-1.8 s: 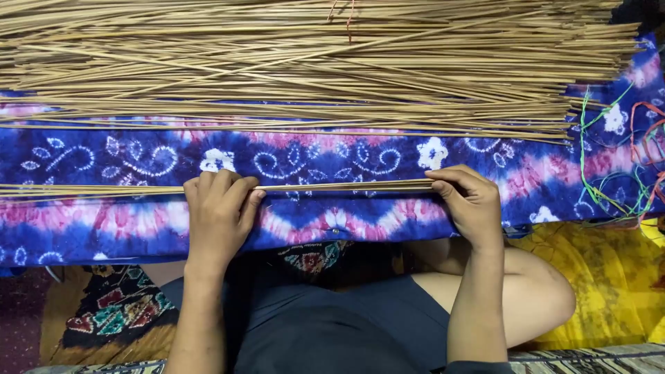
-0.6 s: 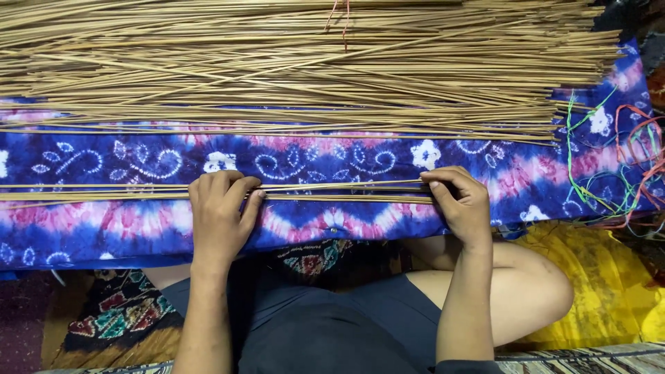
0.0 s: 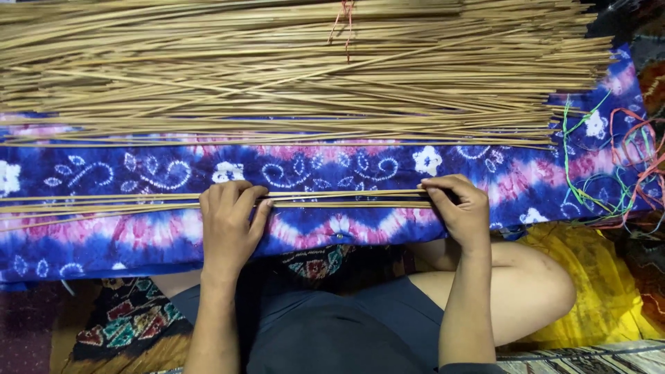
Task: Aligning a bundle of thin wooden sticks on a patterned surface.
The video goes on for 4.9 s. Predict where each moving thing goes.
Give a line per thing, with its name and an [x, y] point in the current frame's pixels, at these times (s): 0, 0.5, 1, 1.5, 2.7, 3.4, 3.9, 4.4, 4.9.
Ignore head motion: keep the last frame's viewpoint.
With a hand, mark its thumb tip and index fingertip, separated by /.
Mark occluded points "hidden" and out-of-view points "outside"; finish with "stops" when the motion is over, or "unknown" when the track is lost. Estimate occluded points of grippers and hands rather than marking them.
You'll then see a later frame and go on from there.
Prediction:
thin wooden stick: hidden hidden hidden [291, 147] [278, 166] [286, 194] [288, 190] [296, 215] [263, 227]
left hand: [272, 201]/[268, 193] [273, 200]/[268, 192] [286, 174]/[286, 153] [289, 162]/[289, 154] [252, 171]/[250, 168] [245, 201]/[230, 205] [206, 200]/[189, 206] [273, 212]/[269, 224] [307, 219]/[294, 219]
right hand: [429, 187]/[425, 184] [411, 205]/[413, 191] [422, 194]/[415, 194] [408, 184]/[401, 176] [400, 166]/[404, 156] [415, 188]/[421, 190] [411, 189]/[411, 190] [361, 211]/[367, 210] [342, 214]/[344, 210]

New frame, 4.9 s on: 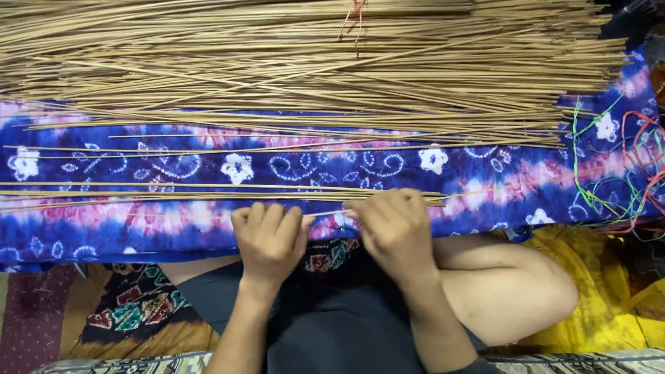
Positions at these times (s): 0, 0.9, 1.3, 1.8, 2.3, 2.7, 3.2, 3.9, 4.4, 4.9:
thin wooden stick: [270, 218] [262, 219] [372, 208] [279, 213] [290, 203] [278, 197] hidden hidden hidden hidden
left hand: [313, 212]/[300, 212] [296, 215]/[291, 213] [306, 215]/[296, 221] [296, 212]/[285, 217] [248, 205]/[234, 202] [239, 198]/[226, 201] [257, 196]/[250, 184] [268, 202]/[246, 199] [264, 198]/[246, 192] [265, 199]/[245, 193]
right hand: [348, 208]/[349, 205] [354, 210]/[355, 211] [365, 206]/[368, 206] [368, 205]/[367, 202] [400, 201]/[399, 199] [403, 200]/[401, 197] [395, 207]/[398, 193] [405, 222]/[415, 212] [404, 217]/[407, 197] [410, 216]/[411, 205]

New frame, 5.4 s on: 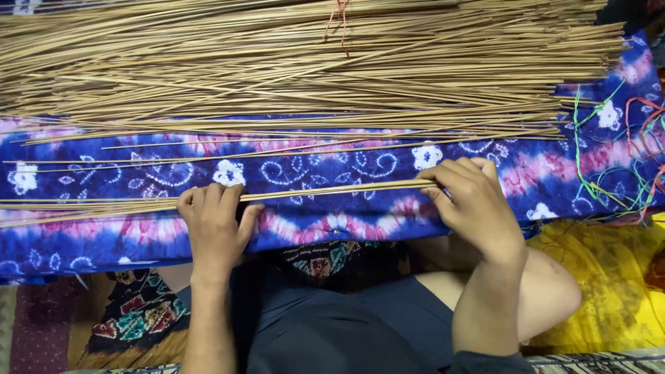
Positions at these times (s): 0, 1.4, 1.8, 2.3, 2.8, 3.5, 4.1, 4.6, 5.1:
bundle of thin wooden sticks: [249, 197] [271, 193] stops
left hand: [262, 203]/[242, 190] [283, 193]/[264, 198] [286, 193]/[264, 194] [281, 191]/[263, 197] [279, 190]/[260, 199] [279, 190]/[259, 198] [278, 189]/[258, 198] [270, 188]/[252, 198] [270, 187]/[252, 199]
right hand: [423, 191]/[421, 184] [478, 162]/[438, 149] [487, 158]/[458, 131] [452, 174]/[449, 141] [444, 181]/[452, 133] [451, 169]/[461, 129] [453, 175]/[465, 138] [447, 169]/[454, 140] [449, 164]/[458, 142]

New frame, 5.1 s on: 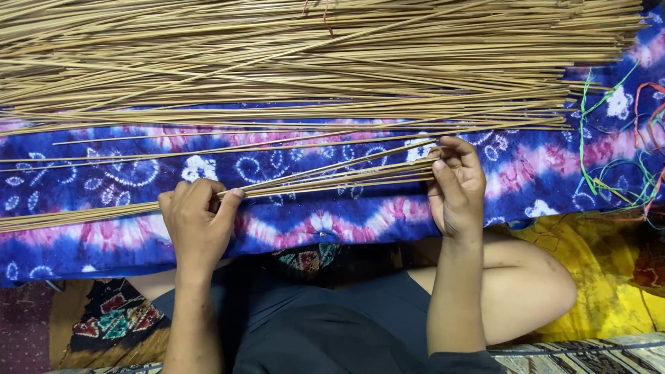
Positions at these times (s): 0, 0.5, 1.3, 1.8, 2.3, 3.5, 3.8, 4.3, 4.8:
bundle of thin wooden sticks: [244, 192] [243, 192] [243, 188] [242, 192] [243, 198] [280, 204] [300, 205] [261, 199] [246, 203]
left hand: [245, 188]/[226, 201] [244, 185]/[225, 200] [242, 184]/[225, 197] [262, 195]/[238, 191] [248, 191]/[232, 190] [267, 208]/[244, 215] [251, 211]/[228, 212] [207, 206]/[190, 211] [228, 202]/[216, 202]
right hand: [438, 162]/[447, 139] [439, 161]/[452, 139] [430, 163]/[451, 138] [459, 162]/[460, 128] [452, 162]/[429, 152] [373, 193]/[371, 185] [371, 201]/[371, 195] [385, 192]/[392, 181] [371, 205]/[378, 195]

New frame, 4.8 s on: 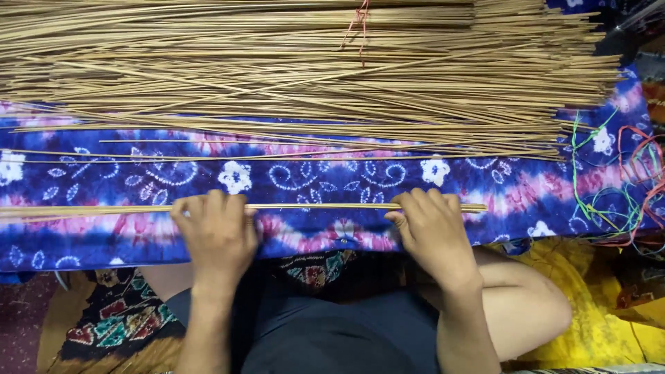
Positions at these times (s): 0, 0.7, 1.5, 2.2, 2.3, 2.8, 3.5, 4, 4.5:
thin wooden stick: [270, 158] [270, 158] [290, 160] [290, 211] [292, 206] [309, 210] [312, 217] [322, 212] [294, 211]
thin wooden stick: hidden hidden [291, 154] [269, 167] stops
left hand: [254, 205]/[242, 204] [284, 203]/[274, 186] [285, 168]/[280, 160] [269, 210]/[257, 225] [233, 200]/[211, 208] [232, 206]/[219, 214] [254, 217]/[244, 228] [227, 212]/[215, 211] [223, 207]/[200, 212]
right hand: [389, 214]/[395, 206] [399, 209]/[400, 194] [401, 179]/[400, 160] [364, 207]/[365, 208] [405, 197]/[407, 193] [395, 206]/[402, 207] [386, 219]/[391, 218] [418, 208]/[423, 215] [409, 204]/[403, 203]

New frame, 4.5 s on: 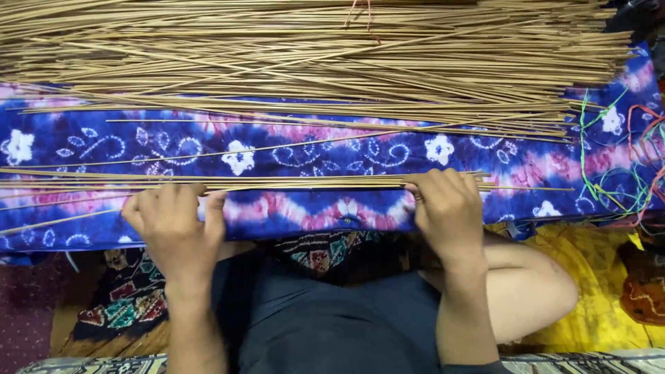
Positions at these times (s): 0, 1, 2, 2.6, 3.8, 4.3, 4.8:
thin wooden stick: [296, 188] [270, 195] [275, 196] [276, 185] hidden hidden [267, 218]
thin wooden stick: [270, 148] [270, 148] [270, 148] [270, 148] [273, 149] [284, 157] [271, 154]
left hand: [226, 186]/[203, 190] [246, 195]/[233, 192] [261, 194]/[250, 198] [222, 186]/[212, 187] [262, 159]/[257, 144] [270, 164]/[261, 157] [215, 154]/[202, 161]
right hand: [413, 183]/[407, 182] [390, 200]/[384, 198] [402, 198]/[398, 198] [421, 186]/[412, 182] [447, 175]/[448, 167] [406, 179]/[405, 162] [420, 162]/[433, 137]

